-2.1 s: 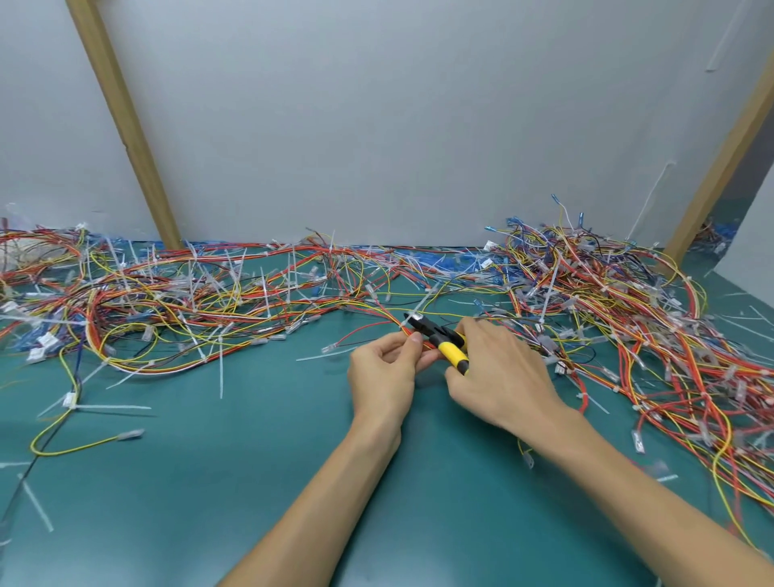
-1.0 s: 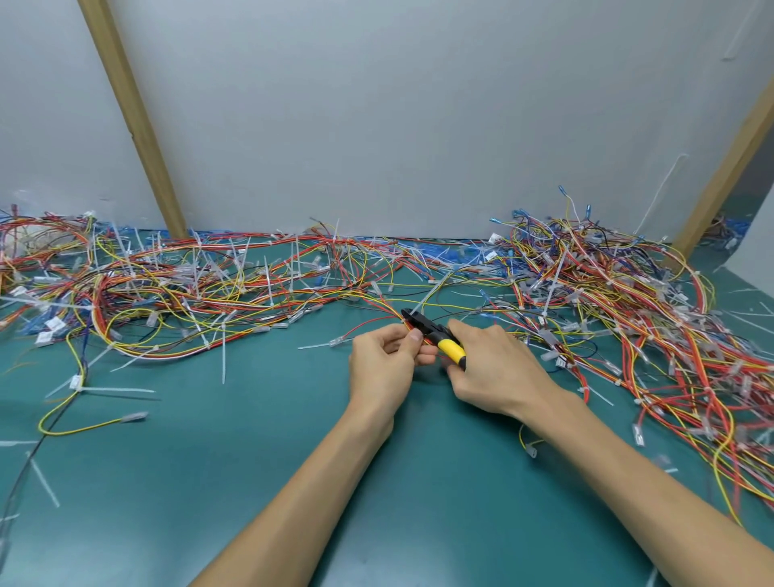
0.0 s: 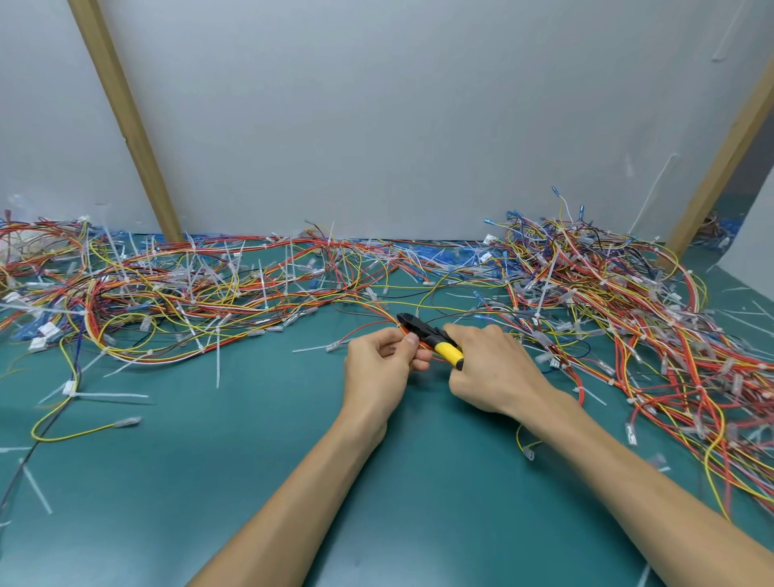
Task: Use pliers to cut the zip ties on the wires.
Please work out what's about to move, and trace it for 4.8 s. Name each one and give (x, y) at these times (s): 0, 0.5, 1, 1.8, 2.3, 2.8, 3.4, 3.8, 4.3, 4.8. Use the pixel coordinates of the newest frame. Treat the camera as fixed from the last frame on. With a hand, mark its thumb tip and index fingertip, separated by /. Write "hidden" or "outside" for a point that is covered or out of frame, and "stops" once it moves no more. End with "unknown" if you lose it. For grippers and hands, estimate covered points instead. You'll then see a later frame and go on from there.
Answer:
yellow and black cutting pliers: (444, 347) (511, 349) (609, 342) (593, 341) (584, 361) (646, 329) (598, 342) (549, 363) (536, 373) (519, 388)
red, yellow and blue wire harness: (420, 343) (466, 389) (441, 398) (449, 405) (468, 419) (542, 411) (523, 433) (502, 441) (498, 438) (496, 439)
left hand: (411, 335)/(425, 344) (378, 315)/(396, 305) (332, 297)/(324, 328) (511, 304)/(486, 306) (585, 265)/(565, 279) (377, 283)/(355, 302) (495, 353)/(494, 361) (448, 377)/(449, 383) (448, 365)/(445, 366) (450, 368)/(441, 375)
right hand: (462, 367)/(459, 356) (476, 362)/(488, 348) (573, 336)/(574, 330) (563, 354)/(552, 335) (543, 353)/(542, 348) (590, 317)/(616, 314) (549, 341)/(570, 340) (520, 370)/(541, 355) (531, 397)/(549, 362) (515, 412)/(531, 380)

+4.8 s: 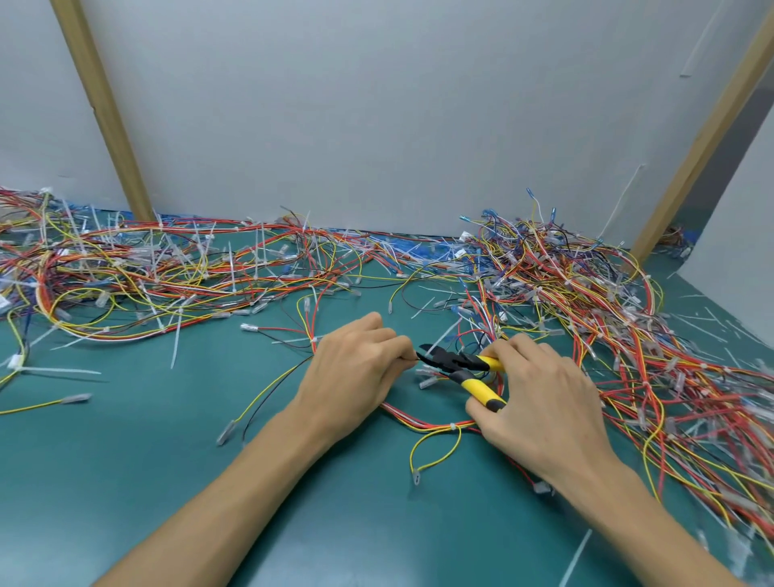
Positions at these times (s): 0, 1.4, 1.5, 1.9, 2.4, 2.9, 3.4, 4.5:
yellow and black cutting pliers: (478, 378) (477, 388) (477, 388) (479, 387) (498, 367) (539, 347) (522, 373) (545, 363)
red, yellow and blue wire harness: (451, 426) (443, 434) (443, 434) (443, 434) (440, 429) (409, 417) (407, 419) (421, 429)
left hand: (411, 355)/(402, 362) (412, 361)/(409, 360) (413, 361)/(410, 360) (412, 362)/(409, 362) (403, 349)/(401, 351) (370, 320)/(360, 332) (368, 319)/(360, 336) (354, 325)/(356, 337)
right hand: (472, 401)/(489, 371) (455, 387)/(504, 408) (454, 386)/(503, 407) (455, 384)/(504, 407) (474, 360)/(505, 394) (520, 344)/(533, 330) (500, 366)/(514, 343) (430, 338)/(440, 345)

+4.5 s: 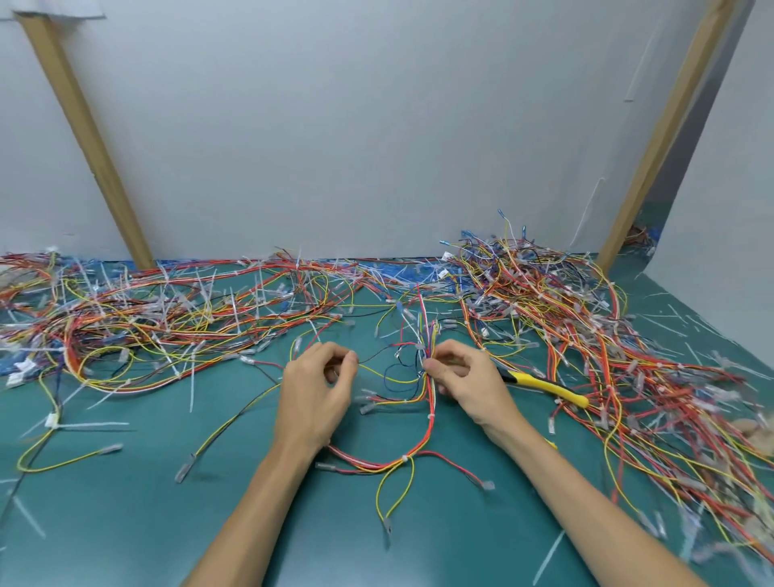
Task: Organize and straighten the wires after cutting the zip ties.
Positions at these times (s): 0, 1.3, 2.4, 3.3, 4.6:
red, yellow and blue wire harness: (417, 445) (425, 319) (425, 358) (423, 355) (390, 307)
left hand: (351, 357)/(353, 369) (367, 216)/(381, 224) (351, 270)/(371, 277) (433, 281)/(426, 269) (422, 218)/(414, 209)
right hand: (419, 363)/(428, 368) (442, 216)/(423, 211) (428, 275)/(415, 277) (421, 270)/(438, 269) (439, 213)/(429, 218)

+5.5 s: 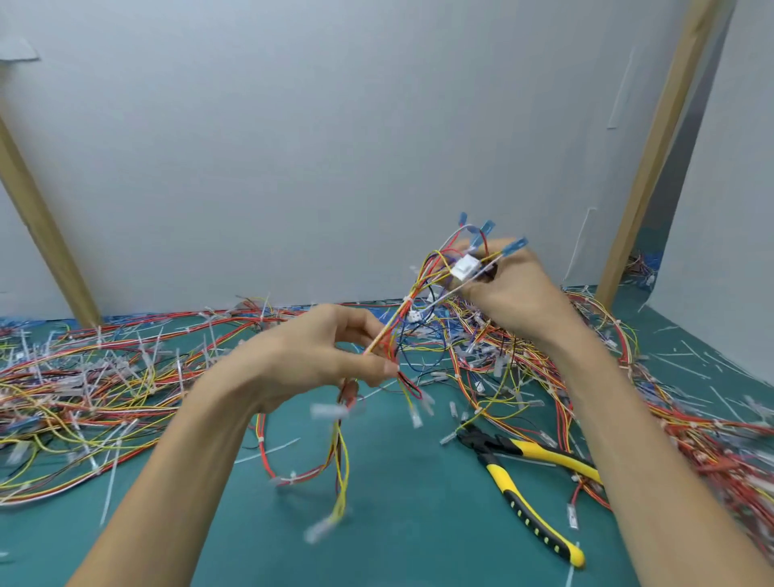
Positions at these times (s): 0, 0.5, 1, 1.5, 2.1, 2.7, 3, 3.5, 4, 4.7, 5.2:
red, yellow and blue wire harness: (353, 385) (377, 330) (337, 347) (403, 306) (408, 311) (400, 321) (404, 326) (392, 317) (384, 326) (364, 335) (367, 325)
left hand: (402, 374)/(392, 364) (412, 323)/(417, 329) (366, 300)/(389, 298) (402, 311)/(410, 303) (399, 315)/(404, 308) (377, 319)/(384, 316) (381, 323)/(392, 319) (370, 318)/(385, 313) (383, 327)/(373, 356) (362, 337)/(372, 357) (369, 326)/(373, 347)
right hand: (437, 274)/(445, 283) (447, 280)/(442, 267) (433, 353)/(422, 380) (479, 207)/(469, 237) (438, 317)/(440, 306) (432, 324)/(444, 328) (426, 318)/(442, 323) (433, 307)/(441, 314) (434, 296)/(431, 308) (463, 270)/(460, 274) (425, 287)/(409, 274)

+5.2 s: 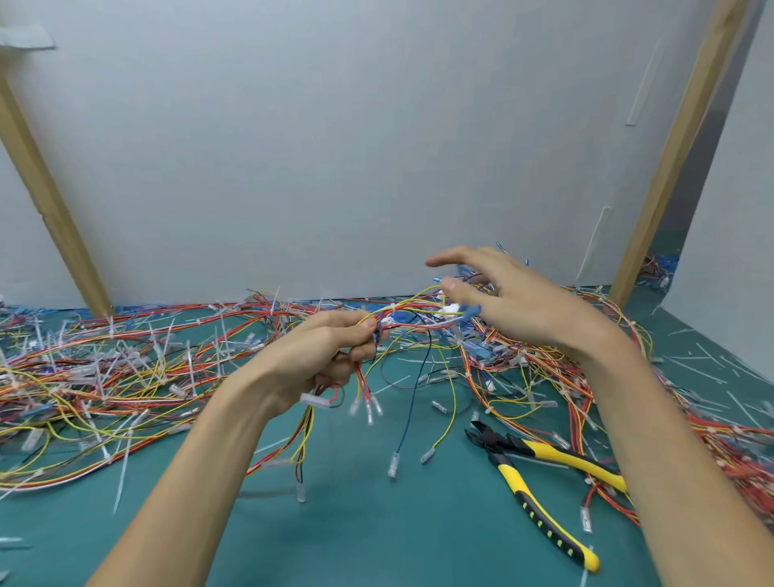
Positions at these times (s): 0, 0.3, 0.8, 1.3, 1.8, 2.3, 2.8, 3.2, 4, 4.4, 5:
red, yellow and blue wire harness: (380, 321) (392, 336) (396, 390) (396, 438) (382, 487) (411, 484) (429, 509) (421, 502) (436, 529) (435, 518) (422, 509)
left hand: (382, 321)/(386, 343) (401, 340)/(403, 367) (410, 396)/(415, 406) (405, 431)/(403, 429) (399, 442)/(401, 456) (419, 443)/(422, 451) (447, 468)/(436, 468) (430, 449)/(424, 455) (443, 486)/(427, 492) (434, 476)/(418, 495) (427, 443)/(428, 456)
right hand: (440, 283)/(423, 270) (450, 279)/(448, 283) (583, 268)/(570, 275) (418, 438)/(405, 459) (429, 460)/(423, 467) (420, 464)/(420, 476) (442, 465)/(420, 444) (440, 440)/(419, 447) (438, 451)/(430, 449) (441, 445)/(440, 444) (444, 452)/(445, 417)

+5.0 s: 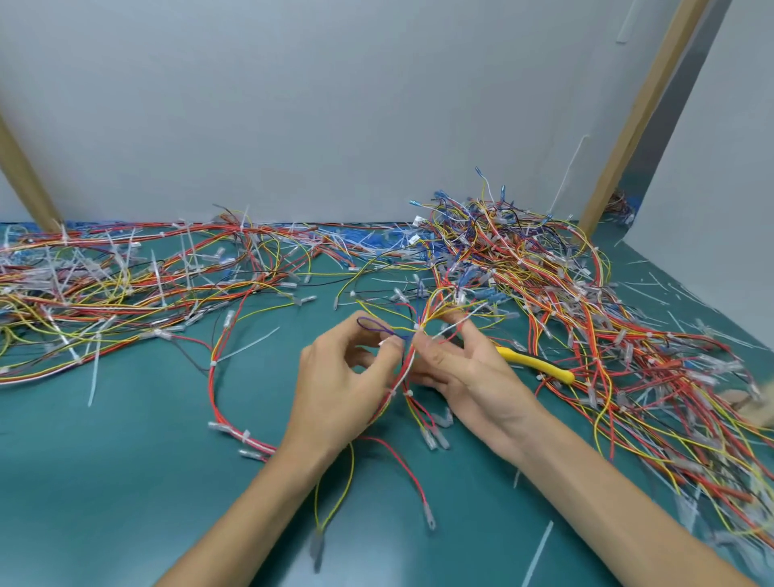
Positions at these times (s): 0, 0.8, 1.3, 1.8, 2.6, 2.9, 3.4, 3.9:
red, yellow and blue wire harness: (391, 393) (396, 357) (335, 378) (321, 368) (322, 370) (323, 370) (318, 367) (311, 352)
left hand: (398, 338)/(398, 349) (373, 331)/(367, 357) (313, 369)/(301, 377) (283, 364)/(268, 378) (289, 357)/(281, 366) (289, 359)/(281, 368) (282, 362)/(274, 370) (276, 340)/(278, 351)
right hand: (413, 344)/(416, 319) (431, 333)/(433, 327) (418, 328)/(413, 309) (442, 321)/(443, 343) (430, 353)/(432, 359) (411, 361)/(408, 358) (460, 337)/(464, 342) (393, 348)/(404, 378)

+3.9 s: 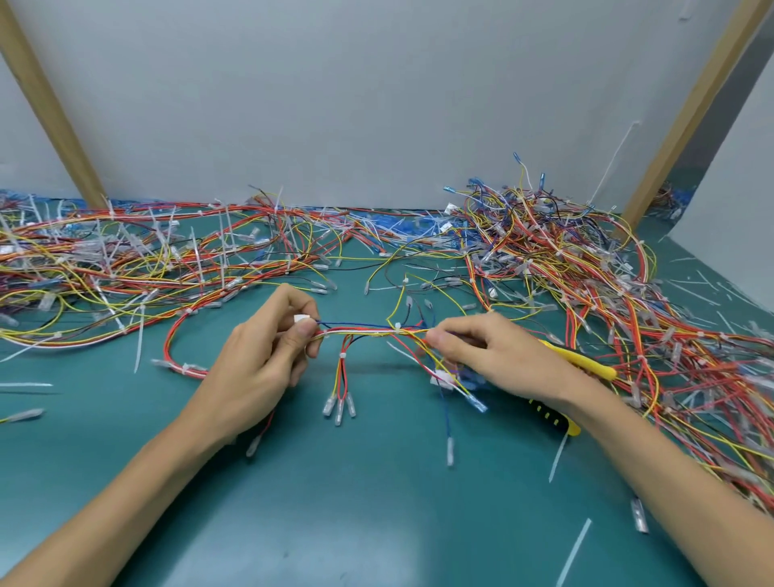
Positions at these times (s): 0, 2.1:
red, yellow and blue wire harness: (346, 333) (501, 225)
left hand: (313, 319)/(314, 330) (519, 500)/(530, 496)
right hand: (429, 333)/(437, 364) (519, 235)/(520, 206)

